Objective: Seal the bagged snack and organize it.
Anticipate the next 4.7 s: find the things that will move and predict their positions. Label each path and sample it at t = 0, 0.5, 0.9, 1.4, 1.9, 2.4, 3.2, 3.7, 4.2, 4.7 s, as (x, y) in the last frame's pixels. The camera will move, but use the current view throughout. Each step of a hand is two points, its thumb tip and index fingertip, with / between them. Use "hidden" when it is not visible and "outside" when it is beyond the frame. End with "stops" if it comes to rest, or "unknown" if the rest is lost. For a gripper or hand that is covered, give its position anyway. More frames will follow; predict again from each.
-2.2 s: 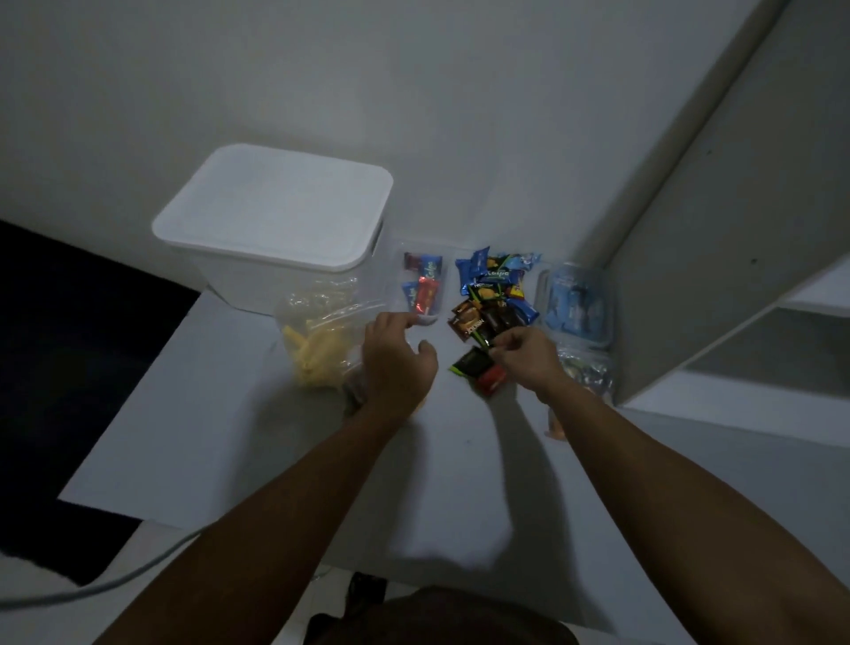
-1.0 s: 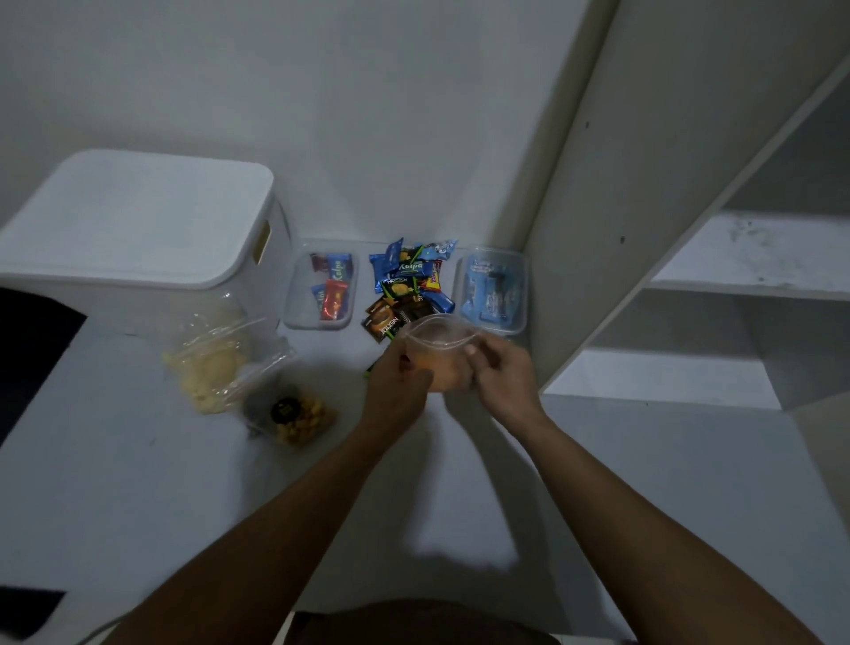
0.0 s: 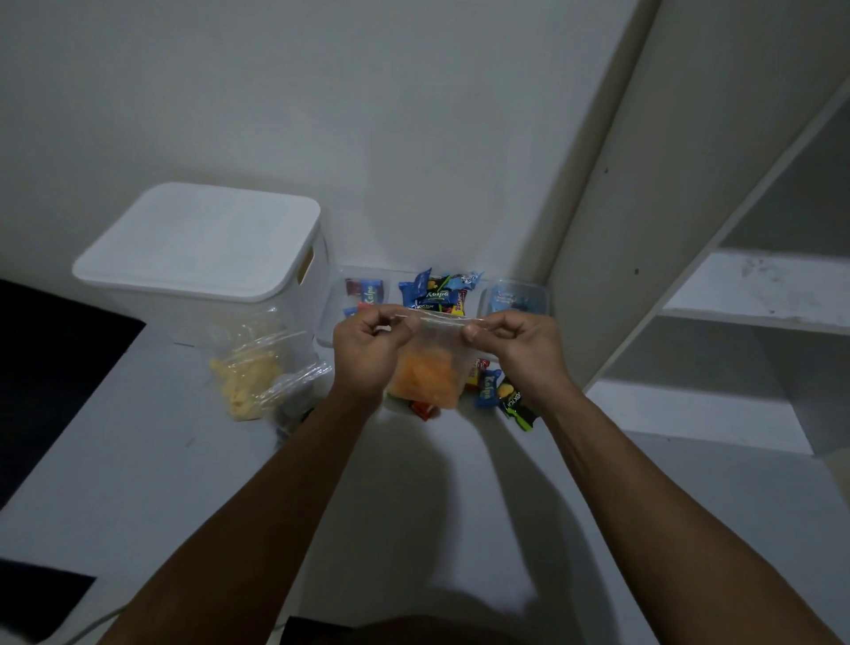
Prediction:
zip bag of orange snacks: (432, 362) (438, 366) (437, 374) (438, 378) (436, 376) (431, 377) (428, 395) (407, 411) (351, 428) (336, 427)
left hand: (413, 321)/(414, 315) (434, 322)/(438, 317) (443, 330)/(447, 327) (442, 336)/(445, 332) (428, 336)/(432, 334) (409, 335)/(411, 332) (418, 373)/(423, 373) (377, 407)/(381, 394) (323, 444)/(323, 435) (278, 440)/(285, 422)
right hand: (466, 330)/(466, 329) (459, 331)/(463, 332) (455, 337)/(457, 337) (450, 341)/(454, 343) (466, 354)/(466, 350) (466, 355)/(469, 352) (446, 372)/(444, 372) (417, 371)/(414, 380) (365, 404)/(366, 403) (363, 380)/(348, 381)

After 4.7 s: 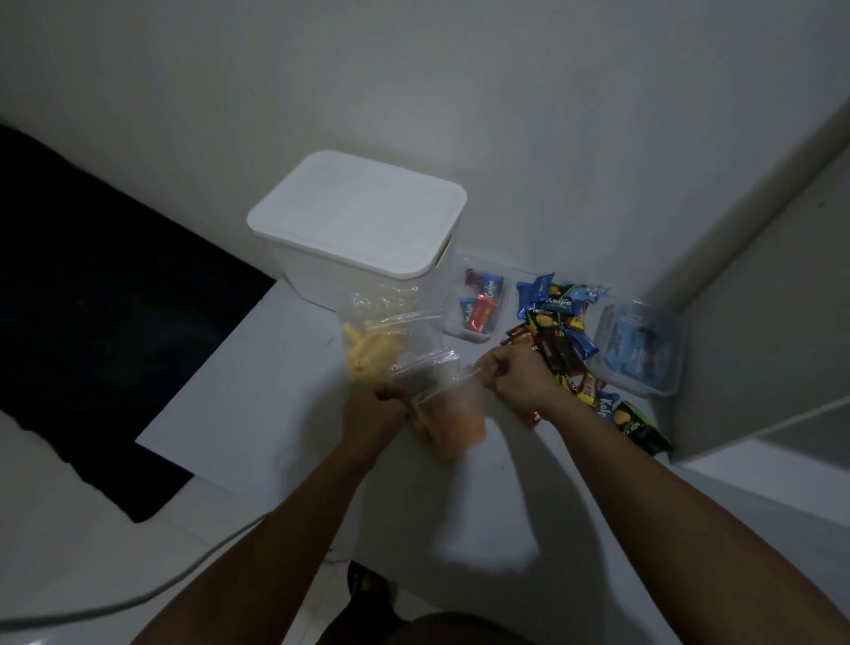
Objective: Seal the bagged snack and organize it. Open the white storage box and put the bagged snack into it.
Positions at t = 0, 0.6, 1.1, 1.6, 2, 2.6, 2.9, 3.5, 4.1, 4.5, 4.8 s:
white storage box lid: (359, 211) (359, 211) (359, 211) (362, 204) (364, 209) (341, 178) (271, 248) (262, 410) (285, 428) stops
snack bag with round black label: (428, 376) (428, 376) (428, 376) (428, 376) (428, 376) (428, 376) (428, 376) (428, 376) (428, 376) (428, 376) (423, 401)
left hand: (409, 416)/(421, 402) (283, 247)/(289, 250) (259, 212)/(260, 218) (258, 186)/(258, 198) (268, 192)/(262, 203) (223, 155)/(215, 170) (150, 207)/(144, 234) (159, 371)/(139, 389) (196, 425)/(178, 411) (307, 377)/(307, 360) (390, 373)/(399, 350)
right hand: (491, 377)/(476, 374) (441, 266)/(441, 253) (420, 258)/(431, 258) (423, 217)/(432, 235) (422, 225)/(428, 232) (404, 200)/(416, 207) (303, 276)/(331, 269) (294, 450)/(305, 455) (329, 474)/(338, 484) (408, 389)/(407, 369) (450, 407)/(438, 367)

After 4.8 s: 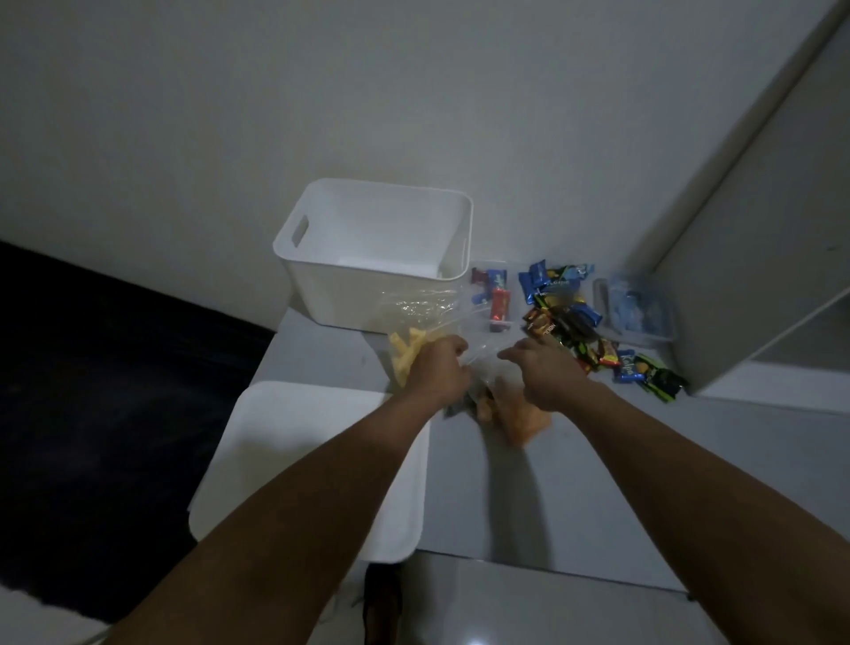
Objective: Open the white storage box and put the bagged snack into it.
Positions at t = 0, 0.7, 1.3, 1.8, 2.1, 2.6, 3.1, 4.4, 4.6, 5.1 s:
zip bag of orange snacks: (521, 406) (545, 293) (434, 196) (422, 232) (430, 248) (443, 250) (443, 250) hidden hidden hidden
snack bag with round black label: (486, 390) (469, 319) (388, 216) (404, 241) (412, 258) (415, 246) (416, 239) hidden hidden hidden
zip bag of yellow snack sticks: (416, 339) (416, 339) (416, 339) (416, 339) (416, 339) (416, 339) (420, 342) (401, 248) (414, 263) (428, 271)
zip bag of dark snacks: (461, 380) (461, 380) (461, 380) (461, 380) (461, 380) (461, 380) (465, 368) (429, 248) (433, 252) (446, 250)
left hand: (467, 366)/(465, 344) (454, 267)/(453, 269) (378, 165)/(381, 170) (393, 220)/(393, 216) (421, 239)/(421, 238) (430, 217)/(422, 223) (419, 295)/(413, 282) (391, 205)/(392, 214) (410, 238)/(408, 245) (433, 254)/(437, 264)
right hand: (527, 384)/(501, 353) (576, 239)/(560, 238) (455, 163)/(456, 163) (435, 214)/(437, 210) (436, 235)/(447, 228) (483, 243)/(482, 244) (474, 318)/(464, 303) (440, 216)/(444, 219) (439, 246)/(450, 245) (465, 245)/(464, 243)

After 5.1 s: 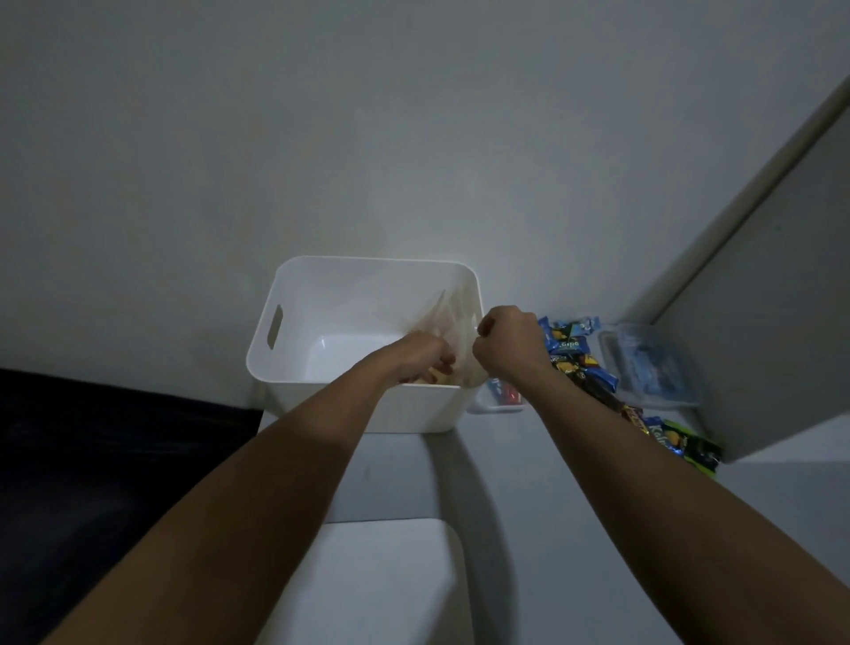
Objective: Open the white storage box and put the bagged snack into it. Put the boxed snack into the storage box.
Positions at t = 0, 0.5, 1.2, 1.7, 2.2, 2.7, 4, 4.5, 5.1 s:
clear tub of light blue packets: (648, 366) (648, 366) (648, 366) (647, 359) (626, 335) (525, 342) (576, 305) (472, 240) (345, 334)
clear tub of red and blue packets: (499, 394) (499, 394) (499, 394) (499, 394) (499, 394) (499, 394) (577, 352) (468, 303) (353, 377)
left hand: (451, 356)/(452, 360) (446, 344)/(442, 362) (623, 373)/(620, 375) (648, 389)/(636, 383) (618, 344)/(611, 349) (527, 357)/(504, 352) (577, 299)/(562, 309) (459, 242)/(448, 257) (316, 332)/(310, 334)
right hand: (488, 342)/(483, 336) (524, 351)/(521, 347) (680, 371)/(682, 379) (673, 378)/(682, 381) (660, 344)/(665, 343) (567, 361)/(566, 361) (622, 313)/(607, 306) (520, 260)/(509, 261) (367, 353)/(371, 350)

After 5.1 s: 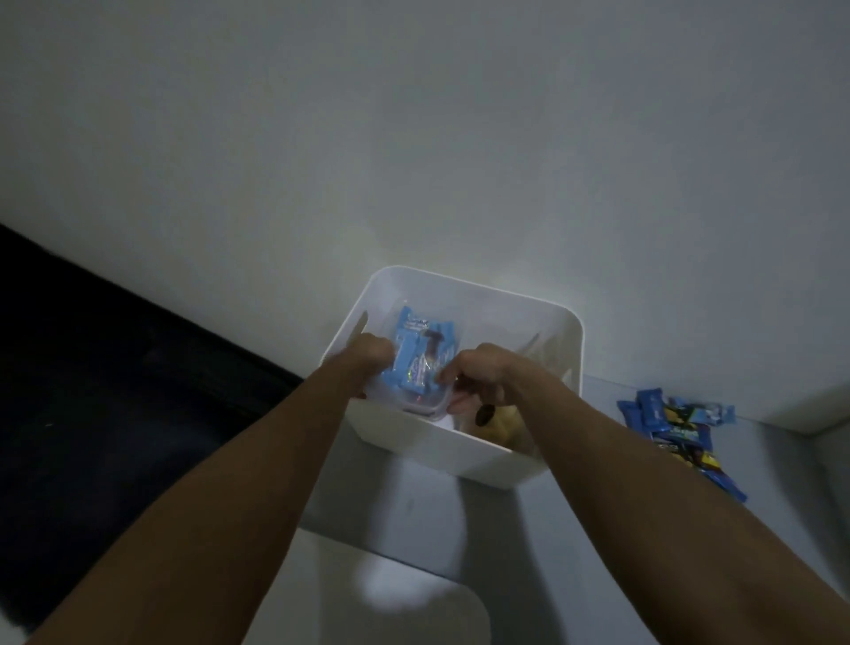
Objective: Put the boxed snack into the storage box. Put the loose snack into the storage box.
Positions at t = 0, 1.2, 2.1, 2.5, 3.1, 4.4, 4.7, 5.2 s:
clear tub of light blue packets: (420, 356) (394, 362) stops
red and black-green snack packets: hidden hidden (700, 589) (664, 562) (654, 556) (668, 400) (510, 335) (463, 402)
blue and black-green snack packets: hidden hidden (792, 599) (768, 593) (758, 577) (728, 378) (575, 324) (484, 381)
left hand: (390, 349)/(384, 349) (386, 337)/(368, 301) (763, 631)/(710, 534) (712, 620)/(687, 562) (682, 599)/(671, 574) (697, 435)/(686, 409) (531, 350)/(514, 345) (478, 370)/(469, 379)
right hand: (436, 385)/(441, 381) (450, 361)/(466, 366) (779, 607)/(799, 566) (792, 611)/(788, 581) (794, 608)/(793, 598) (767, 389)/(768, 397) (595, 323)/(609, 332) (530, 334)/(528, 346)

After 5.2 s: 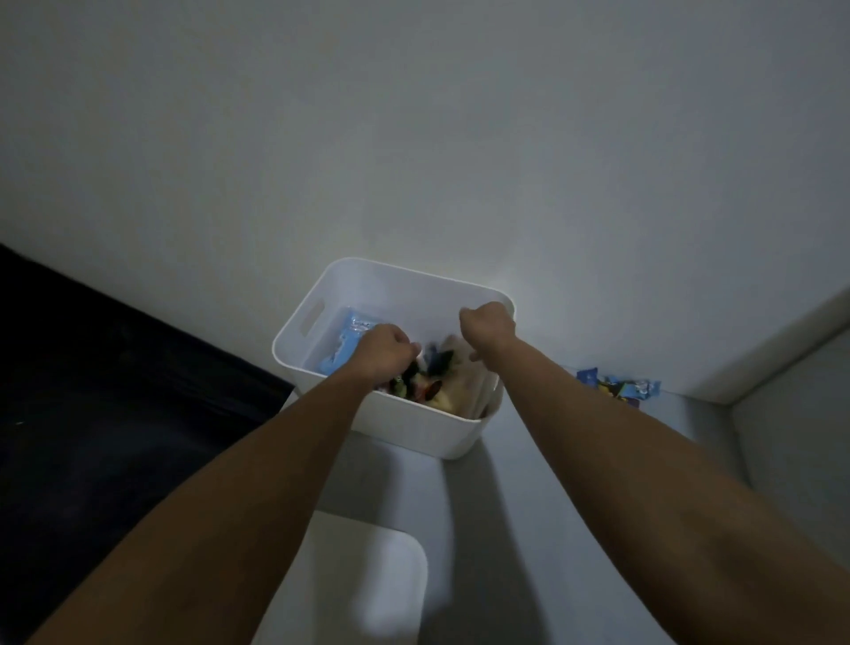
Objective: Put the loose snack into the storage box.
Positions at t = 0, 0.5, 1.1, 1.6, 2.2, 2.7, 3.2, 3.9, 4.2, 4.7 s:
black and brown-orange snack packets: (604, 473) (604, 473) (613, 474) (593, 468) (587, 398) (428, 338) (404, 394) stops
brown and yellow-red snack packets: (666, 494) (666, 494) (655, 474) (643, 479) (643, 366) (482, 296) (430, 366) stops
dark brown snack packet: hidden hidden hidden (629, 475) (642, 476) (642, 476) (642, 476) (642, 476) (638, 472) (634, 455)
blue wafer packets bunch: (581, 394) (581, 394) (581, 394) (581, 394) (581, 394) (581, 394) (581, 394) (581, 394) (583, 391) (577, 418)
blue and yellow snack packets bunch: (619, 410) (619, 410) (619, 410) (619, 410) (619, 410) (619, 410) (619, 410) (619, 410) (619, 413) (612, 435)
left hand: (419, 345)/(412, 354) (540, 338)/(537, 337) (650, 511)/(600, 442) (599, 480)/(593, 446) (593, 403)/(597, 379) (436, 346)/(428, 327) (418, 322)/(421, 336) (606, 421)/(601, 403) (585, 438)/(596, 408) (584, 475)/(584, 432)
right hand: (464, 313)/(465, 325) (608, 340)/(598, 342) (650, 478)/(666, 453) (648, 496)/(649, 460) (656, 381)/(649, 367) (485, 300)/(482, 301) (504, 299)/(494, 305) (648, 426)/(661, 411) (624, 483)/(625, 401) (625, 478)/(624, 423)

